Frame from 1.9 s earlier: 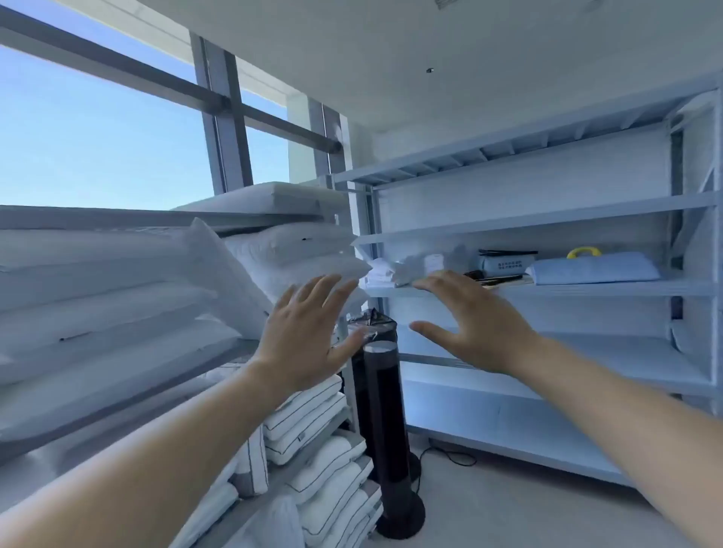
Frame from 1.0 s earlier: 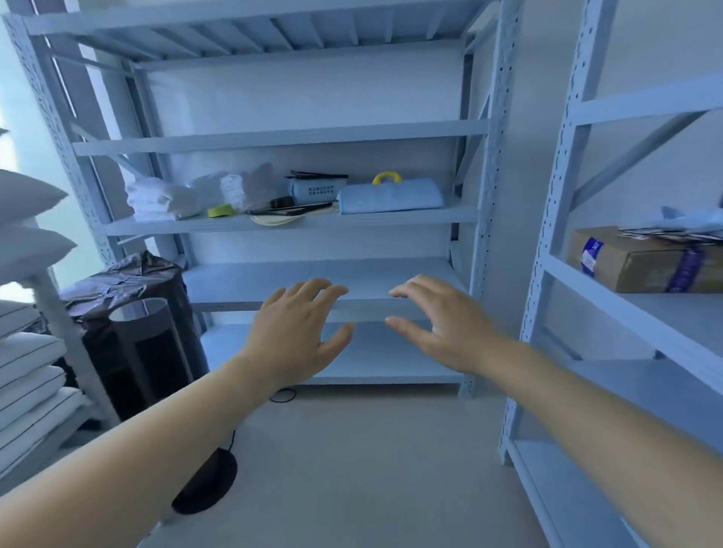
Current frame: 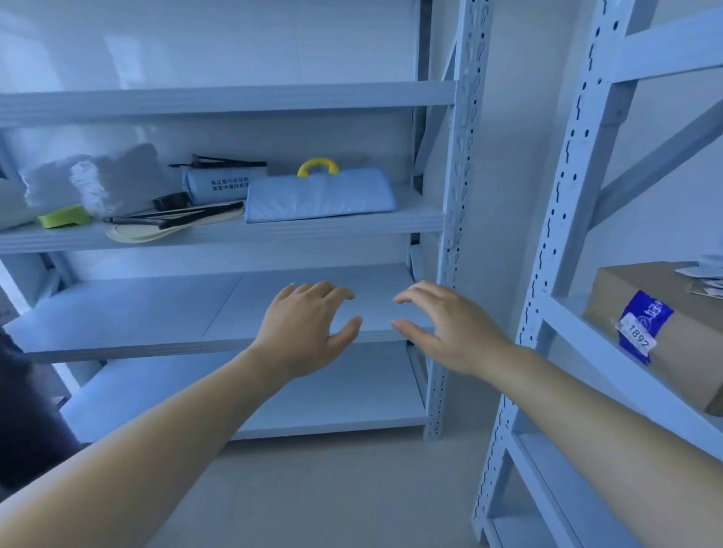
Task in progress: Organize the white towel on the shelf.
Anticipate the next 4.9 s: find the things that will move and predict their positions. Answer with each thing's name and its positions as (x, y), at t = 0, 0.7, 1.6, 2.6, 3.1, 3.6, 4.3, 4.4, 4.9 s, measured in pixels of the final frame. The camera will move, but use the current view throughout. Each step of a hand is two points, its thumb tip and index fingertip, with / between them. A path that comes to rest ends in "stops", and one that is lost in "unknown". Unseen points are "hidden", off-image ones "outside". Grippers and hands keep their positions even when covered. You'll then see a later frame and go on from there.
stack of large white towels: (10, 205) (10, 205) (10, 205) (10, 205) (10, 205) outside outside stops
left hand: (363, 316)/(353, 294) (288, 238)/(280, 237) (125, 219)/(119, 215) (25, 198)/(13, 187) outside outside outside outside outside
right hand: (391, 318)/(393, 298) (298, 238)/(294, 234) (141, 212)/(140, 211) (39, 191)/(38, 191) (1, 189)/outside outside outside outside outside

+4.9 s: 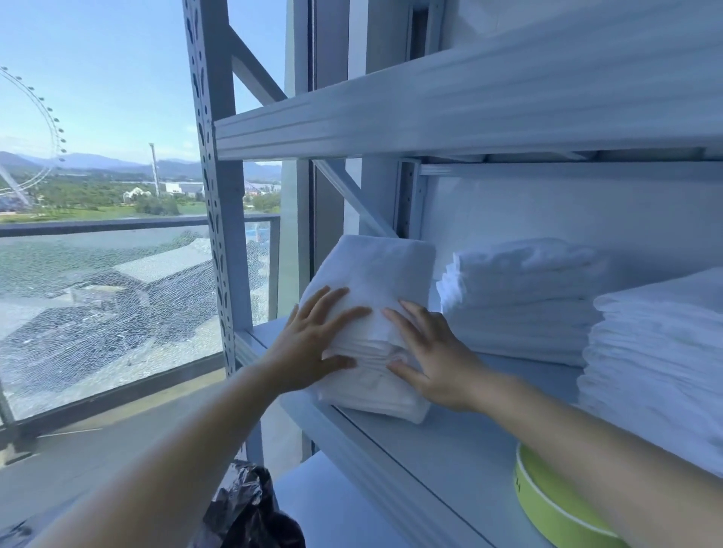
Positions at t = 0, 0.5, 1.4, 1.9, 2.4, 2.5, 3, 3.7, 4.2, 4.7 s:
stack of large white towels: (371, 322) (368, 323) (374, 321) (365, 305) (365, 304) (364, 304) (345, 307) stops
left hand: (360, 357)/(365, 304) (385, 331)/(389, 286) (385, 362)/(389, 304) (352, 323)/(346, 281) (370, 321)/(368, 269) (372, 321)/(368, 270) (453, 296)/(451, 265) (475, 294)/(475, 255) (481, 296)/(477, 254) (486, 292)/(477, 256)
right hand: (386, 360)/(383, 305) (431, 343)/(425, 285) (408, 328)/(397, 269) (396, 317)/(382, 264) (406, 323)/(396, 263) (404, 321)/(396, 263) (474, 299)/(474, 249) (495, 314)/(495, 262) (528, 262)/(524, 221) (523, 275)/(517, 250)

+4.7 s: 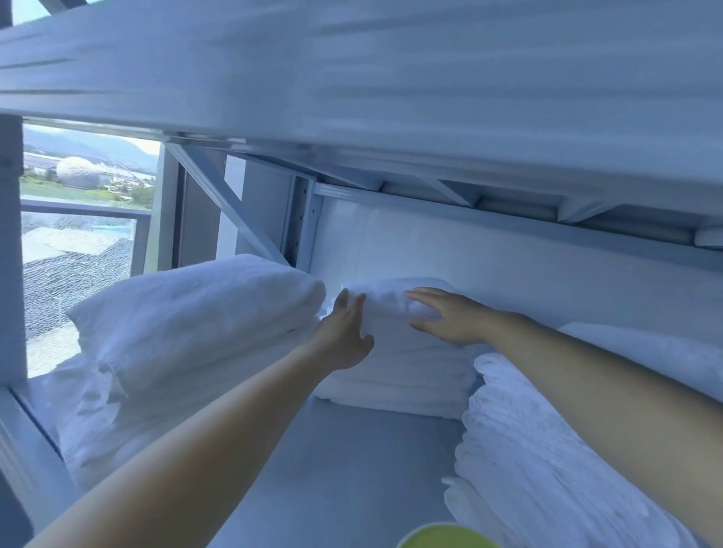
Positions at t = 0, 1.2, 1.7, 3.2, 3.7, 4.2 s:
tall stack of small white towels: (576, 446) (576, 446) (576, 446) (576, 446) (576, 446) (600, 474)
left hand: (368, 336)/(363, 293) (368, 382)/(380, 316) (377, 357)/(394, 308) (437, 328)/(428, 295) (586, 346)/(592, 333) (591, 372)/(592, 354)
right hand: (408, 320)/(404, 290) (438, 310)/(438, 305) (445, 300)/(444, 305) unknown

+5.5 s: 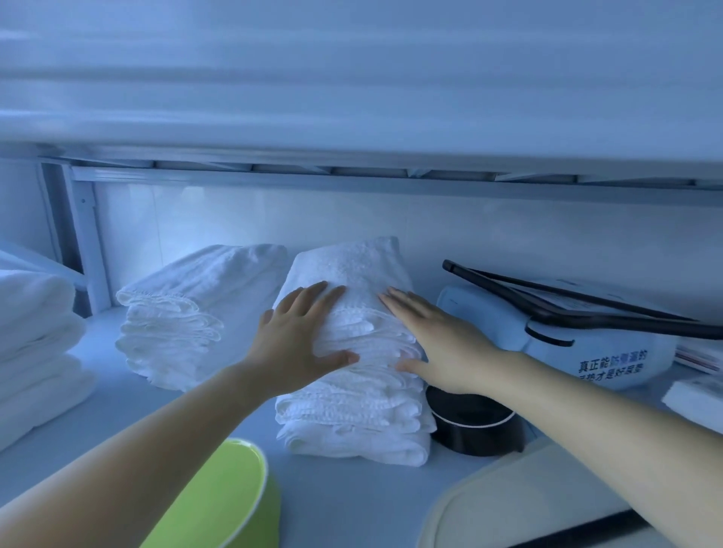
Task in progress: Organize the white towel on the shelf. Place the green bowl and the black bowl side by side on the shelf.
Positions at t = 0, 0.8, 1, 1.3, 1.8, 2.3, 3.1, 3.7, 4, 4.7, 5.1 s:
green bowl: (220, 503) (220, 503) (220, 503) (220, 503) (220, 503) (220, 503) (220, 503) (220, 503) (220, 503) (220, 503) (189, 494)
left hand: (358, 353)/(342, 281) (345, 451)/(339, 372) (295, 512)/(293, 423) (255, 534)/(254, 463) (204, 540)/(222, 461) (122, 439)/(153, 411) (163, 373)/(151, 329) (163, 374)/(155, 332) (163, 374)/(159, 333) (131, 453)/(158, 430) outside/(148, 502)
right hand: (391, 363)/(380, 287) (426, 436)/(402, 391) (381, 475)/(358, 437) (318, 494)/(298, 448) (238, 530)/(222, 456) (174, 411)/(179, 366) (173, 358)/(193, 283) (213, 353)/(201, 289) (210, 351)/(203, 288) (180, 462)/(176, 423) outside/(170, 468)

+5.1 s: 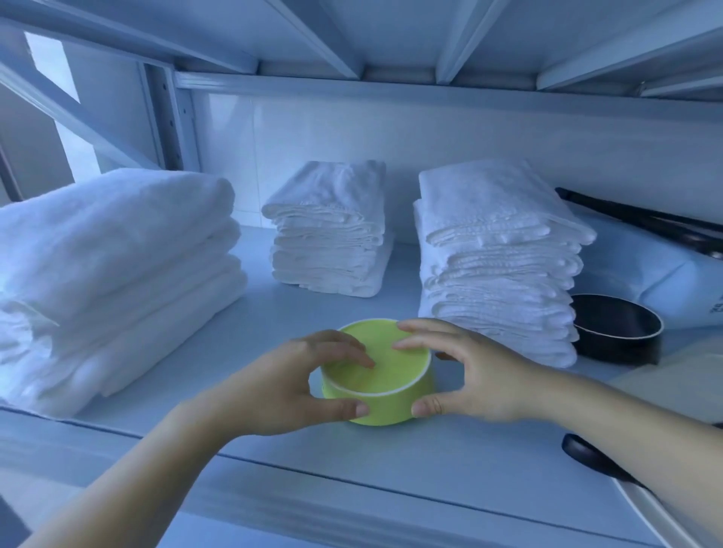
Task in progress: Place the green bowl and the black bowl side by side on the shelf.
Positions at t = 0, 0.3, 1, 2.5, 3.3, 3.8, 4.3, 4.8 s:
green bowl: (376, 371) (375, 370) (378, 339) (376, 327) (388, 359) (423, 374) stops
black bowl: (615, 329) (615, 329) (615, 329) (615, 329) (615, 329) (615, 329) (615, 329) (599, 327)
left hand: (370, 413)/(382, 366) (379, 433)/(392, 364) (375, 355)/(383, 306) (375, 297)/(376, 255) (372, 316)/(394, 302) (410, 327)/(422, 338) (580, 326)/(602, 327) (622, 361)/(629, 359)
right hand: (406, 412)/(384, 344) (406, 398)/(392, 336) (410, 333)/(399, 322) (407, 349)/(400, 299) (412, 396)/(424, 352) (439, 418)/(442, 375) (611, 346)/(612, 326) (626, 366)/(604, 315)

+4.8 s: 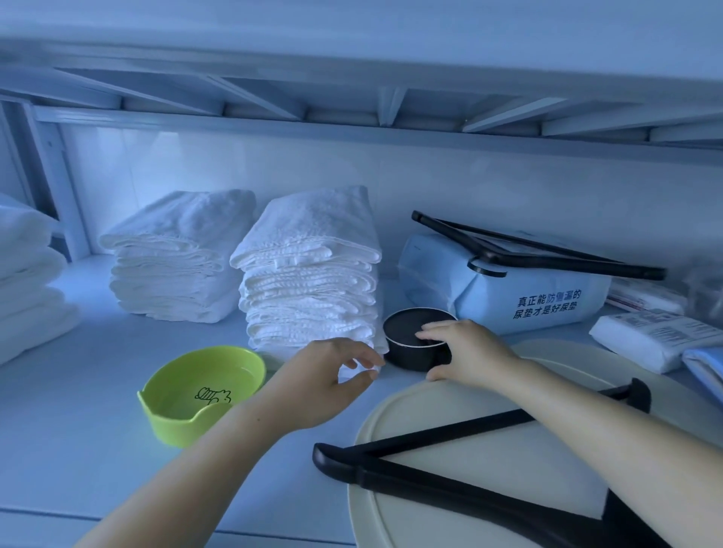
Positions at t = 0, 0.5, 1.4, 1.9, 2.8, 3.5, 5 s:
black bowl: (420, 338) (436, 339) (236, 325) (254, 335) (421, 363) (370, 362) (51, 379)
left hand: (375, 370)/(386, 367) (390, 370)/(401, 342) (178, 326)/(192, 270) (221, 299)/(242, 266) (405, 370)/(422, 331) (349, 372)/(350, 379) (43, 393)/(68, 354)
right hand: (423, 374)/(413, 327) (447, 369)/(434, 329) (272, 352)/(251, 318) (281, 326)/(272, 308) (462, 344)/(453, 362) (419, 341)/(402, 364) (200, 345)/(188, 344)

